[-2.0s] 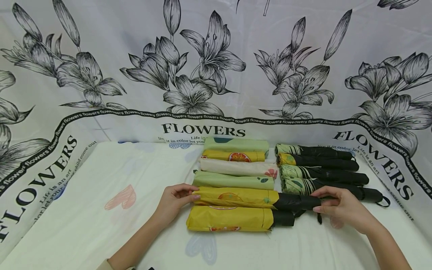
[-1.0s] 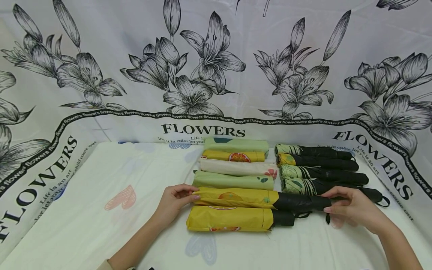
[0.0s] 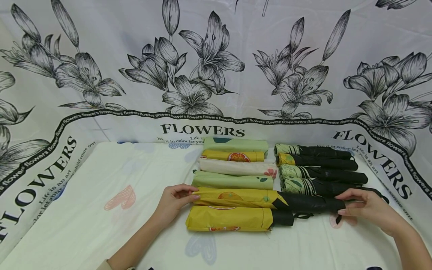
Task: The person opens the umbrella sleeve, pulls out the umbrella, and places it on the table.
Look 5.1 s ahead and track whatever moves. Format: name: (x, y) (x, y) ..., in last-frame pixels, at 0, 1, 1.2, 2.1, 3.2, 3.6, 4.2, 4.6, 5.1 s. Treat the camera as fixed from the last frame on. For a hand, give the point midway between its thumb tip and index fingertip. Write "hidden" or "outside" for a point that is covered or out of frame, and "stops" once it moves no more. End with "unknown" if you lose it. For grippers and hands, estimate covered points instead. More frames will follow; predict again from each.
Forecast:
black and yellow folded umbrella: (300, 203) (301, 204) (299, 203) (298, 202) (305, 201) (313, 202) (327, 203) (332, 202) (335, 202)
right hand: (335, 207) (319, 193) (301, 194) (287, 204) (298, 203) (304, 205) (318, 206) (325, 206) (328, 207)

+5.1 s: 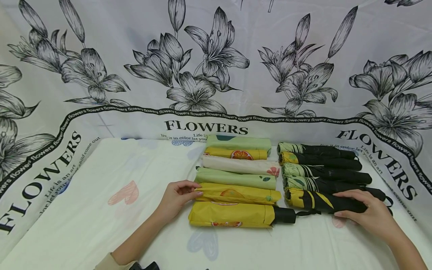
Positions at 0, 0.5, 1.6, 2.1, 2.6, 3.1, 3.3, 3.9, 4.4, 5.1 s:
left hand: (196, 193) (196, 193) (193, 189) (189, 199) (190, 205) (192, 208) (192, 209) (191, 210) (191, 208) (189, 205)
right hand: (331, 206) (330, 206) (320, 196) (299, 194) (288, 200) (283, 205) (281, 208) (279, 215) (278, 219) (282, 220)

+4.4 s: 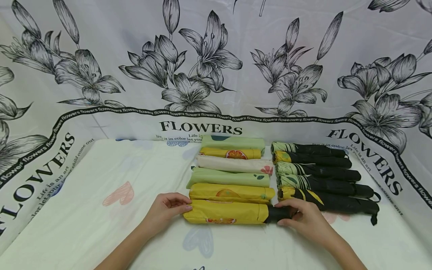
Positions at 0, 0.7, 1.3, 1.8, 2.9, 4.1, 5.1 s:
black folded umbrella with yellow tip: (277, 214) (277, 214) (278, 215) (282, 215) (284, 215) (281, 216) (286, 216)
right hand: (272, 216) (275, 217) (279, 218) (292, 220) (306, 217) (268, 217) (281, 218)

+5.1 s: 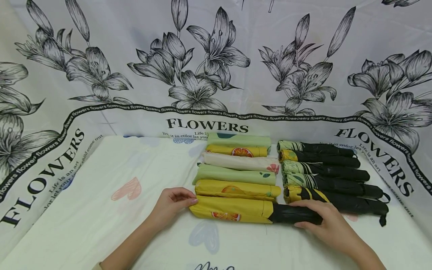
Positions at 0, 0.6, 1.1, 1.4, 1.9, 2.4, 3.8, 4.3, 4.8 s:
black folded umbrella with yellow tip: (292, 214) (298, 216) (305, 217) (310, 218) (322, 219) (333, 219) (342, 219) stops
right hand: (287, 217) (299, 219) (310, 221) (316, 221) (327, 223) (339, 225) (353, 221) (356, 221) unknown

